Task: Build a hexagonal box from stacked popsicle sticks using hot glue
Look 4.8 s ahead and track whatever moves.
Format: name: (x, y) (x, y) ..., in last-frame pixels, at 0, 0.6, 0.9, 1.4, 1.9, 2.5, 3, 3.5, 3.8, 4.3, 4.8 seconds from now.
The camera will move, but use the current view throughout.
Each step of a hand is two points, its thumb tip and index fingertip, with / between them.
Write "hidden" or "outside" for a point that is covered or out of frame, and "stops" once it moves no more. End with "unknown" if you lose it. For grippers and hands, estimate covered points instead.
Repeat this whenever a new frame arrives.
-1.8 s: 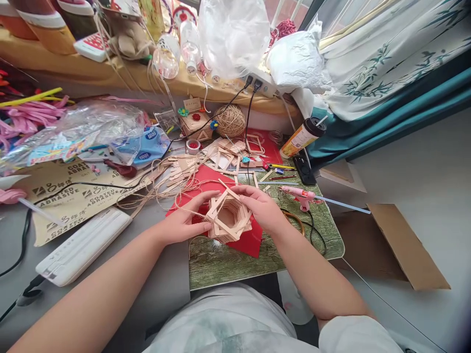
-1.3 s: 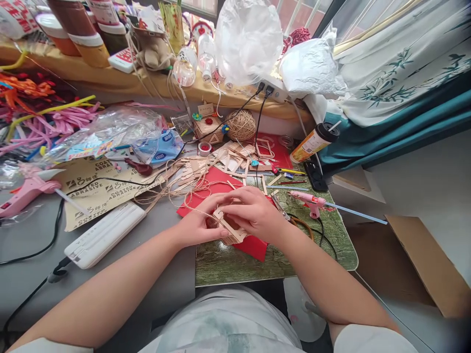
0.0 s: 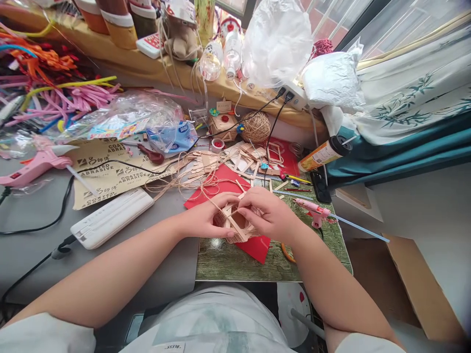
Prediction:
stacked popsicle stick box: (239, 224) (244, 219) (244, 218) (233, 225) (238, 223) (237, 223) (234, 222) (246, 211) stops
length of jute twine: (203, 190) (206, 190) (209, 191) (209, 191) (209, 191) (208, 189) (208, 193) (199, 193) (200, 188) (163, 181) (139, 171)
left hand: (233, 238)/(243, 202) (233, 236)/(243, 202) (233, 236)/(244, 202) (233, 236)/(244, 201) (233, 237)/(243, 202) (231, 235)/(242, 203) (229, 245)/(241, 197) (207, 214)/(203, 200) (208, 199)/(202, 184) (164, 181)/(152, 173) (95, 142)/(64, 118)
right hand: (241, 211)/(241, 216) (262, 195)/(258, 199) (274, 189)/(270, 196) (241, 223)/(229, 214) (240, 208)/(243, 214) (247, 201)/(246, 210) (235, 236)/(238, 221) (230, 234)/(225, 219) (230, 234)/(226, 222) stops

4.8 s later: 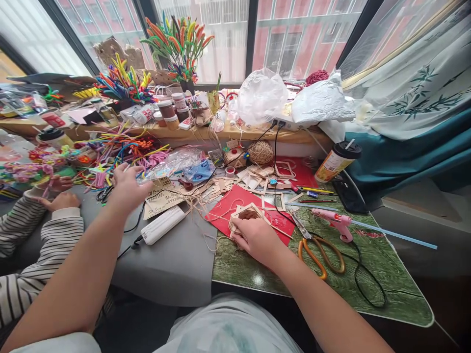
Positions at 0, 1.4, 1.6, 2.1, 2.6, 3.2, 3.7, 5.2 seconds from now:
stacked popsicle stick box: (247, 217) (251, 215) (255, 214) (268, 218) (271, 218) (269, 226) (261, 226) (263, 225)
length of jute twine: (175, 191) (197, 157) (224, 188) (215, 165) (207, 154) (229, 202) (225, 202) (224, 202)
left hand: (156, 177)/(146, 169) (192, 138)/(186, 127) (214, 190)/(220, 187) (217, 153)/(215, 159) (207, 129)/(198, 133) (252, 245)/(246, 231) (251, 239)/(252, 215) (257, 234)/(260, 212)
right hand: (234, 234)/(233, 226) (244, 235)/(241, 231) (249, 234)/(242, 226) (261, 239)/(253, 230) (262, 239)/(257, 233) (280, 248)/(275, 236) (269, 235)/(266, 238) (299, 226)/(295, 226)

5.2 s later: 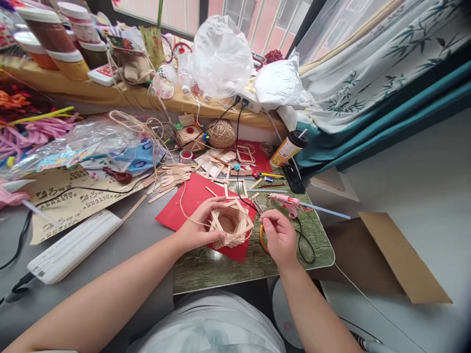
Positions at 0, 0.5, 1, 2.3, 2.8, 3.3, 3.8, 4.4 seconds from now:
length of jute twine: (181, 201) (185, 203) (183, 203) (183, 199) (186, 195) (189, 197) (194, 196) (189, 194)
left hand: (225, 235)/(226, 209) (226, 234)/(226, 210) (227, 236)/(226, 209) (226, 237)/(226, 212) (226, 238)/(226, 211) (225, 233)/(226, 210) (225, 233)/(225, 210) (224, 233)/(215, 191)
right hand: (266, 219)/(262, 219) (254, 238)/(249, 234) (266, 199)/(265, 197) (256, 180)/(257, 195) (273, 165)/(268, 180) (257, 220)/(256, 210) (270, 207)/(269, 205) (237, 184)/(241, 181)

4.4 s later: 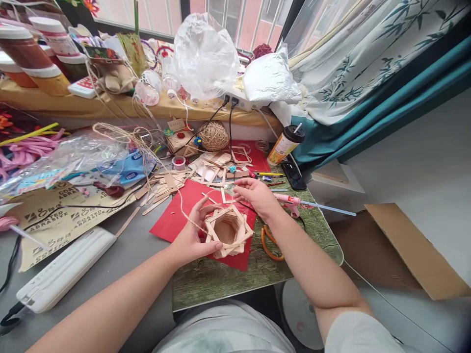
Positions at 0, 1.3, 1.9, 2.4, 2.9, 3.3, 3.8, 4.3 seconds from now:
stacked popsicle stick box: (228, 231) (225, 230) (221, 232) (213, 236) (212, 234) (214, 233) stops
length of jute twine: (182, 206) (181, 205) (182, 200) (180, 211) (186, 212) (178, 214) (180, 219) (179, 220)
left hand: (221, 245)/(209, 200) (213, 237)/(213, 219) (213, 236)/(211, 219) (201, 230)/(202, 215) (201, 228)/(202, 213) (203, 229)/(203, 215) (203, 230)/(205, 217) (205, 232)/(207, 217)
right hand: (232, 190)/(236, 186) (245, 229)/(243, 220) (235, 220)/(229, 216) (240, 225)/(237, 222) (235, 237)/(234, 240) (242, 241)/(242, 242) (263, 249)/(266, 252) (263, 244)/(266, 248)

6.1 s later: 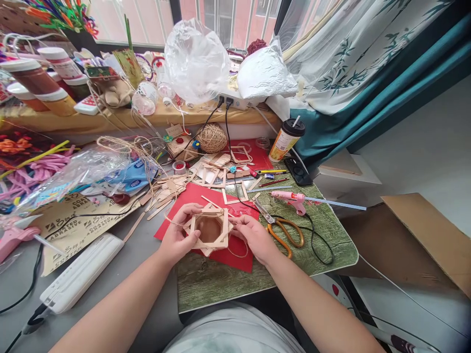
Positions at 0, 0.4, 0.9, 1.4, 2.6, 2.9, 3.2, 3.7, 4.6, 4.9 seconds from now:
right hand: (233, 224)/(240, 227) (240, 218)/(245, 221) (240, 217)/(244, 221) (235, 219)/(234, 217) (243, 212)/(246, 218) (243, 217)/(245, 224) (239, 218)/(235, 212) (229, 210)/(226, 202) (225, 232)/(225, 225) (235, 229)/(232, 225)

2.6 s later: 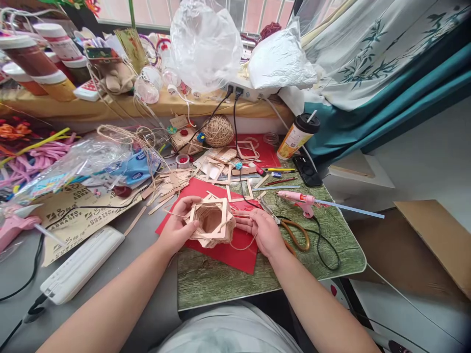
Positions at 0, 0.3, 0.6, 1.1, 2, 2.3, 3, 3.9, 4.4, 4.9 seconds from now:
right hand: (248, 212)/(251, 219) (247, 217)/(249, 224) (244, 219)/(240, 212) (234, 209)/(230, 201) (228, 231)/(228, 224) (238, 229)/(235, 224) (241, 232)/(227, 211) (231, 230)/(225, 216) (229, 230)/(224, 218) (232, 234)/(225, 221)

